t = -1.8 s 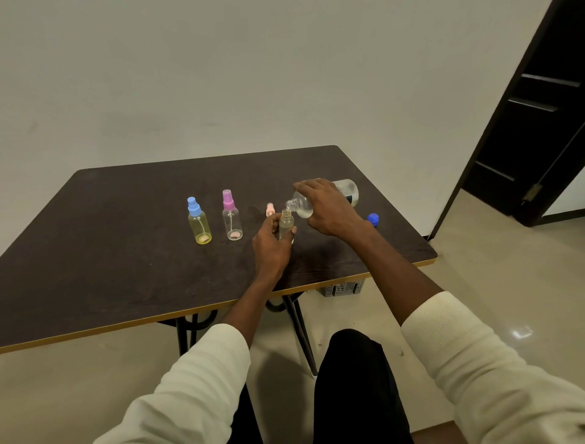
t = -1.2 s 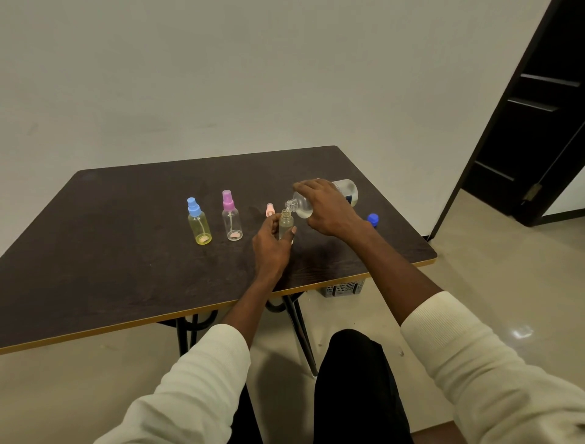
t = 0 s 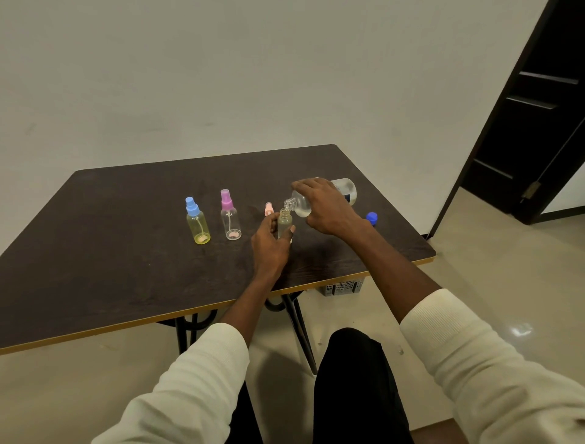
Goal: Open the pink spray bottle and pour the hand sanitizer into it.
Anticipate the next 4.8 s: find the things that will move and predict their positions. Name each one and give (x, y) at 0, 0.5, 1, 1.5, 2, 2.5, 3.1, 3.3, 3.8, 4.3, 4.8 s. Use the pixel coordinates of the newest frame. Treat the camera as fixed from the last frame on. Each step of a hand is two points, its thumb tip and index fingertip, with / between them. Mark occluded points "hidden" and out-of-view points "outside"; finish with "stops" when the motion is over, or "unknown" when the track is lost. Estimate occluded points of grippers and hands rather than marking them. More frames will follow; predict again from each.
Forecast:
small pale yellow bottle: (284, 225) (284, 225) (284, 225) (284, 226) (284, 225) (284, 225) (284, 226) (284, 226) (284, 225) (283, 223) (280, 207)
left hand: (293, 227)/(283, 213) (293, 227)/(281, 212) (293, 227)/(281, 213) (292, 227)/(281, 212) (293, 227)/(282, 213) (292, 227)/(282, 212) (292, 226)/(280, 213) (292, 226)/(278, 213) (293, 227)/(279, 213) (289, 226)/(275, 213) (283, 209)/(272, 200)
right hand: (307, 216)/(295, 182) (307, 216)/(294, 182) (307, 215)/(294, 181) (307, 216)/(293, 182) (307, 215)/(294, 181) (302, 220)/(299, 182) (313, 203)/(331, 179) (314, 205)/(331, 183) (311, 201)/(346, 179) (306, 224)/(300, 218) (299, 236)/(290, 228)

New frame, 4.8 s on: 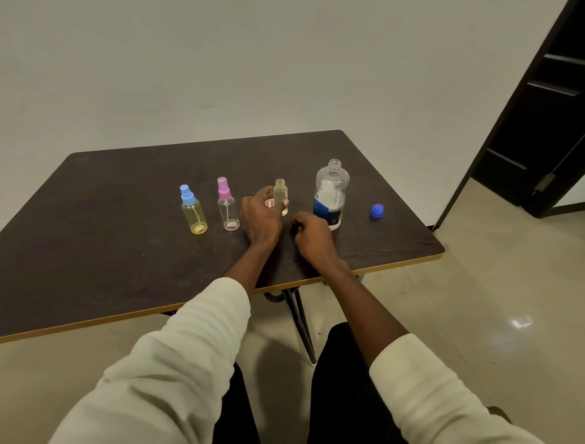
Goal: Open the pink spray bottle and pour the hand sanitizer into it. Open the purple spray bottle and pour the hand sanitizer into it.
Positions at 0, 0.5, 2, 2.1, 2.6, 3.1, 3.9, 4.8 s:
small clear bottle: (229, 213) (229, 213) (237, 224) stops
purple spray cap with tube: (223, 188) (223, 188) (232, 197) (234, 201) (233, 203) (233, 203) (228, 193) (209, 238)
left hand: (284, 200)/(273, 189) (283, 192)/(269, 181) (225, 213)/(215, 198) (232, 214)/(222, 198) (237, 215)/(228, 202) (243, 209)/(230, 197) (233, 205)/(219, 196) (216, 235)/(209, 242)
right hand: (300, 229)/(291, 220) (297, 229)/(288, 221) (232, 227)/(231, 219) (232, 233)/(232, 222) (234, 239)/(234, 216) (234, 240)/(237, 215) (233, 241)/(236, 224) (233, 243)/(236, 223)

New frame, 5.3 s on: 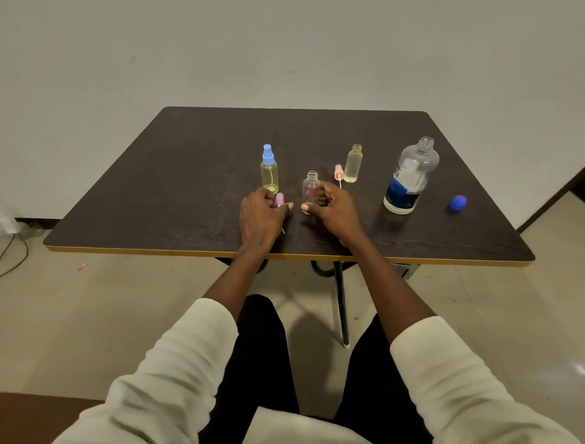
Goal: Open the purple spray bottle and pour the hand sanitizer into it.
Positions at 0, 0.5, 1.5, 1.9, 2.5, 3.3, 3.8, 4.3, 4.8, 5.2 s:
large clear hand sanitizer bottle with blue label: (410, 178) (410, 178) (410, 178) (410, 175) (383, 178) (385, 176) (386, 174) (385, 171) (386, 167) (386, 165)
small clear bottle: (311, 193) (311, 193) (339, 190) stops
left hand: (289, 199)/(279, 201) (281, 189)/(273, 179) (350, 196)/(336, 184) (352, 197)/(340, 182) (351, 199)/(341, 180) (351, 198)/(340, 180) (350, 198)/(338, 179) (350, 198)/(343, 181) stops
right hand: (302, 208)/(308, 192) (301, 210)/(314, 184) (392, 177)/(442, 167) (390, 166)/(424, 156) (365, 192)/(377, 152) (365, 193)/(368, 151) (366, 189)/(365, 149) (366, 187)/(364, 149) (366, 185)/(362, 146) (365, 184)/(361, 145)

